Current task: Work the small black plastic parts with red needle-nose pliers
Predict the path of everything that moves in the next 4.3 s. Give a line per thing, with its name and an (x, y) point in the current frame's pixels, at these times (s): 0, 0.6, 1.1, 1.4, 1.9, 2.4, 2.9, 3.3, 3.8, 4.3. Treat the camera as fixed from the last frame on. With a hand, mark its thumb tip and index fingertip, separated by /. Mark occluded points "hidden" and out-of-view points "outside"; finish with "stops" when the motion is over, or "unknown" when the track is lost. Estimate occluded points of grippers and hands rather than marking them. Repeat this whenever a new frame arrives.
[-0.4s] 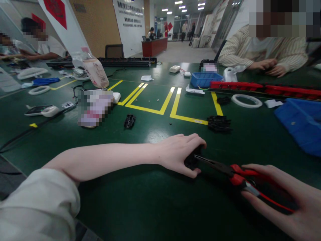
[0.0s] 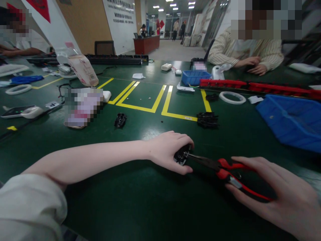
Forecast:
red needle-nose pliers: (224, 169) (230, 164) (225, 168) (225, 168) (225, 168) (222, 169) (222, 168) (222, 169) (226, 166) (227, 175)
small black plastic part: (182, 155) (183, 153) (181, 155) (181, 155) (181, 156) (181, 156) (181, 156) (181, 156) (182, 157) (179, 163)
left hand: (191, 171)/(193, 150) (189, 168)/(192, 151) (188, 168)/(192, 152) (187, 168)/(192, 152) (187, 169)/(192, 152) (188, 170)/(193, 152) (188, 171)/(192, 152) (189, 170)/(192, 152) (189, 172)/(195, 147) (185, 193)/(199, 158)
right hand: (230, 181)/(233, 160) (235, 177)/(237, 154) (232, 179)/(231, 156) (231, 179)/(232, 158) (233, 180)/(234, 155) (229, 182)/(233, 160) (229, 179)/(231, 159) (230, 181)/(236, 160) (234, 176)/(236, 159) (234, 183)/(232, 164)

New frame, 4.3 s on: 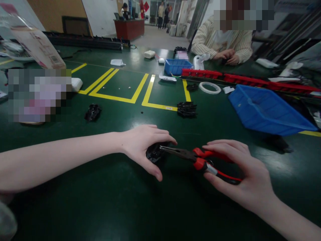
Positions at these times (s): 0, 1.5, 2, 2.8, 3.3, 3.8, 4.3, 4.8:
red needle-nose pliers: (200, 159) hidden (207, 173) (208, 170) (208, 171) (213, 174) (210, 173) (207, 172)
small black plastic part: (156, 153) (160, 162) (156, 164) (158, 165) (160, 165) (158, 162) stops
left hand: (160, 182)/(176, 146) (158, 183)/(185, 153) (151, 181)/(174, 163) (153, 184)/(177, 162) (156, 187)/(184, 152) (161, 171)/(164, 157) (162, 172)/(161, 157) (161, 169)/(164, 156)

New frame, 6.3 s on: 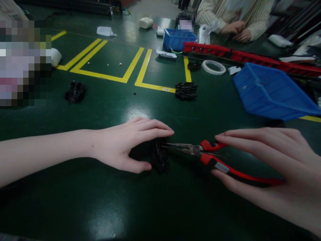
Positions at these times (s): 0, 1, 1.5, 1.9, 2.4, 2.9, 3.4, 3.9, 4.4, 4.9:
red needle-nose pliers: (207, 152) (205, 158) (205, 161) (200, 158) (214, 152) (206, 154) (203, 157) (202, 159) (202, 159) (198, 156)
small black plastic part: (159, 154) (152, 148) (152, 149) (152, 150) (159, 150) (163, 157) (159, 154) (157, 146) (157, 147) (157, 144)
left hand: (150, 160)/(173, 136) (155, 158)/(161, 141) (160, 163)/(160, 147) (160, 163)/(159, 148) (164, 162)/(169, 147) (164, 150)/(166, 156) (160, 167)/(167, 142) (158, 156)/(160, 140) (159, 159)/(160, 140) (158, 154)/(162, 137)
right hand: (220, 164)/(217, 141) (219, 170)/(216, 148) (219, 172)/(214, 148) (218, 170)/(206, 151) (220, 162)/(217, 139) (211, 163)/(209, 142) (209, 167)/(206, 147) (208, 169)/(205, 148) (206, 170)/(204, 149) (203, 167)/(200, 145)

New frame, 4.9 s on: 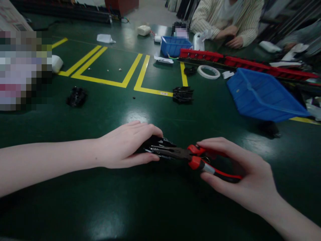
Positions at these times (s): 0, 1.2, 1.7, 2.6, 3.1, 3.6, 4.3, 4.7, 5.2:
red needle-nose pliers: (195, 157) (199, 129) stops
small black plastic part: (156, 146) (153, 134) (154, 136) (155, 129) (150, 124) (150, 125) (148, 129) (152, 132) (153, 124)
left hand: (157, 156)/(161, 139) (158, 146)/(160, 128) (157, 145)/(160, 129) (155, 134)/(166, 122) (156, 132)/(159, 123) (155, 133)/(160, 123) (153, 136)/(161, 125) (155, 141)/(160, 127) (155, 132)/(158, 125)
right hand: (200, 167)/(197, 146) (170, 142)/(158, 135) (168, 143)/(159, 140) (165, 137)/(160, 131) (159, 132)/(157, 128) (160, 131)/(162, 130) (156, 134)/(156, 127) (162, 131)/(162, 133) (174, 115)/(168, 111)

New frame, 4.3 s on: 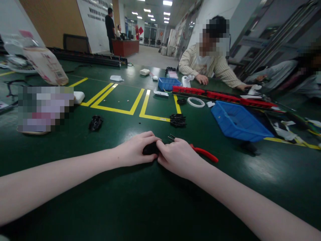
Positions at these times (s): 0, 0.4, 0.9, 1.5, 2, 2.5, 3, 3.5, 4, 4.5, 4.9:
small black plastic part: (151, 149) (156, 152) (157, 144) (156, 155) (156, 156) stops
left hand: (157, 155)/(162, 145) (158, 159)/(161, 147) (158, 151)/(160, 146) (159, 164)/(162, 153) (159, 165)/(159, 154) (159, 163)/(157, 153) (156, 162)/(158, 150) stops
right hand: (159, 153)/(158, 147) (164, 151)/(163, 152) (172, 138)/(168, 135) (165, 154)/(163, 157) (164, 155)/(162, 159) (162, 157)/(160, 160) (161, 157)/(159, 160) (161, 153)/(157, 157) (162, 153)/(159, 157) stops

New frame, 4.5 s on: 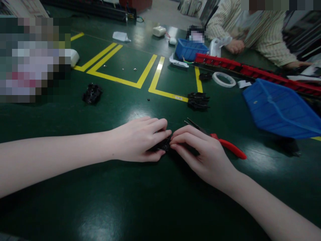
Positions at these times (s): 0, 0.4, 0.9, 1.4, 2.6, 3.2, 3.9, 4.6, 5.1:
red needle-nose pliers: (216, 138) (216, 138) (216, 138) (213, 142) (227, 153) (218, 159) (214, 160) (217, 161) (219, 164)
small black plastic part: (164, 145) (164, 144) (169, 142) (174, 143) (171, 143) (169, 150) (169, 149) (170, 151) (172, 152)
left hand: (163, 150)/(167, 138) (164, 151)/(169, 136) (163, 146)/(170, 135) (163, 144)/(171, 138) (167, 151)/(178, 133) (171, 160)/(174, 145) (172, 160)/(174, 144) (172, 160)/(166, 147) (172, 160)/(168, 148)
right hand: (175, 144)/(172, 148) (176, 145)/(173, 148) (187, 144)/(182, 131) (212, 149)/(217, 135) (217, 155)/(218, 140) (209, 162)/(207, 149) (215, 153)/(206, 151) (212, 157)/(208, 154) (216, 156)/(210, 158)

